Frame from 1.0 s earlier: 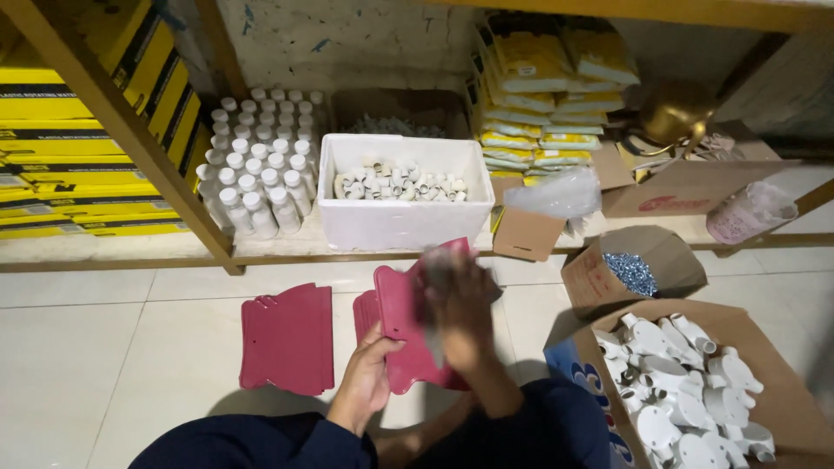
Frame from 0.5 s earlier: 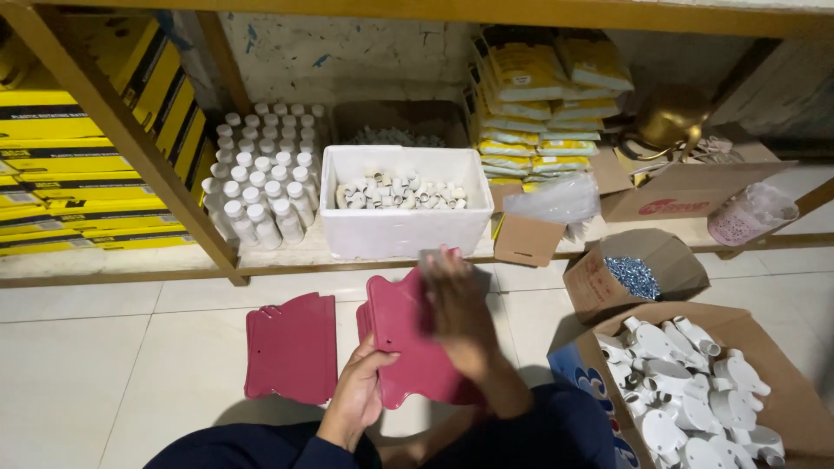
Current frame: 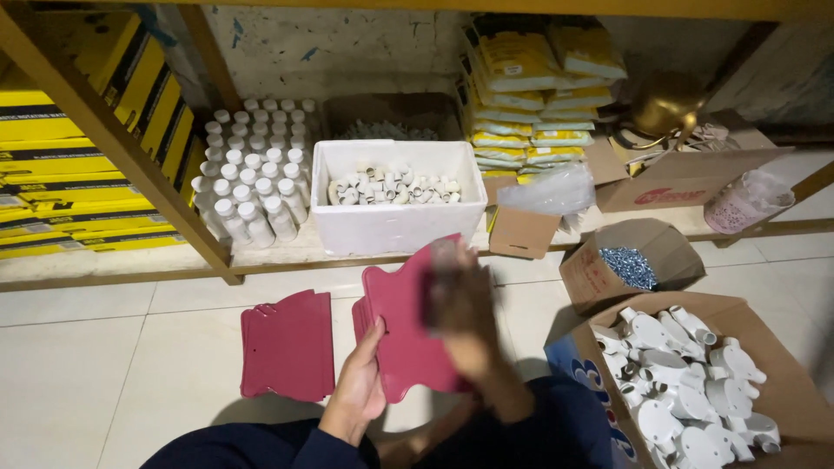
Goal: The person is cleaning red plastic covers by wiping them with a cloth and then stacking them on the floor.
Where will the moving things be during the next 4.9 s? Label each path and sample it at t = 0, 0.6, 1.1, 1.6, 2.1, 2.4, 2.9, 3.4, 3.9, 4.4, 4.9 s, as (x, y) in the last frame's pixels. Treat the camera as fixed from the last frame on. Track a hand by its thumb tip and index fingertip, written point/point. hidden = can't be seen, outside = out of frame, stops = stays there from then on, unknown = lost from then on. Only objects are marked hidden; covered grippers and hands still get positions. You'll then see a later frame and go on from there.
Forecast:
red plastic cover: (414, 320) (408, 288) (400, 284) (446, 338) (419, 310) (436, 314) (444, 326) (428, 306) (402, 283) (384, 295) (381, 319)
grey wiping cloth: (446, 289) (386, 344) (423, 350) (491, 390) (495, 332) (402, 328) (413, 301) (427, 324) (399, 360) (473, 364) (440, 352)
left hand: (380, 321)/(402, 311) (358, 303)/(391, 306) (344, 300)/(377, 282) (386, 344)/(421, 339) (378, 320)/(384, 313) (371, 324)/(385, 310) (380, 335)/(392, 322) (377, 322)/(398, 311) (346, 304)/(372, 292) (364, 323)/(360, 303) (342, 331)/(334, 314)
right hand: (438, 291)/(449, 247) (383, 373)/(371, 332) (433, 375)/(415, 337) (508, 322)/(493, 312) (481, 320)/(491, 316) (391, 352)/(391, 308) (391, 328)/(391, 282) (405, 347)/(415, 301) (392, 387)/(388, 345) (489, 319)/(458, 333) (419, 330)/(413, 329)

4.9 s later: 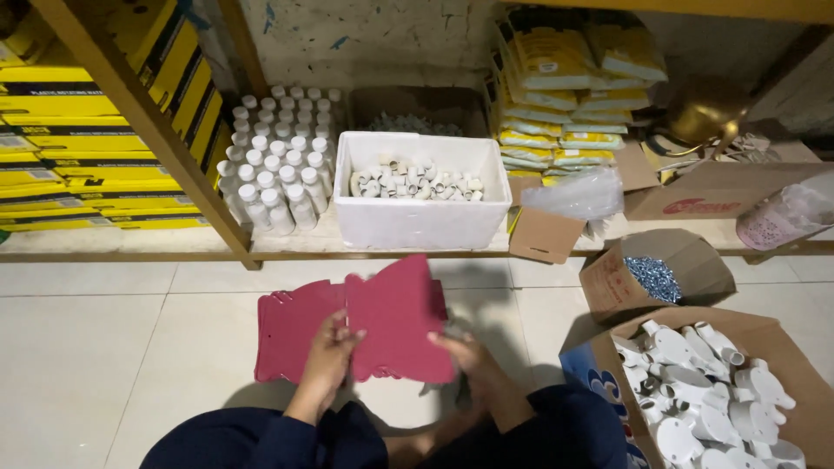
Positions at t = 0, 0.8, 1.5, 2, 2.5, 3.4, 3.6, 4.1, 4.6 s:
red plastic cover: (396, 320) (303, 327) stops
red plastic cover: (413, 333) (413, 333) (414, 322) (423, 328) (448, 334) (445, 308) (437, 295) (462, 345) (443, 324)
grey wiping cloth: (452, 354) (458, 351) (461, 346) (427, 335) (426, 309) (451, 330) (451, 349) (496, 406) (517, 330)
left hand: (354, 327)/(347, 309) (271, 341)/(255, 338) (394, 343)/(379, 343) (406, 353)/(399, 324) (416, 367)/(404, 333) (381, 303)/(412, 295) (369, 298)/(403, 290) (409, 352)/(436, 347) (394, 318)/(402, 313)
right hand: (432, 331)/(426, 329) (455, 329)/(451, 338) (455, 330)/(450, 341) (440, 350)/(430, 328) (417, 328)/(420, 286) (432, 357)/(444, 313) (437, 377)/(441, 335) (508, 331)/(494, 340) (498, 322)/(505, 306)

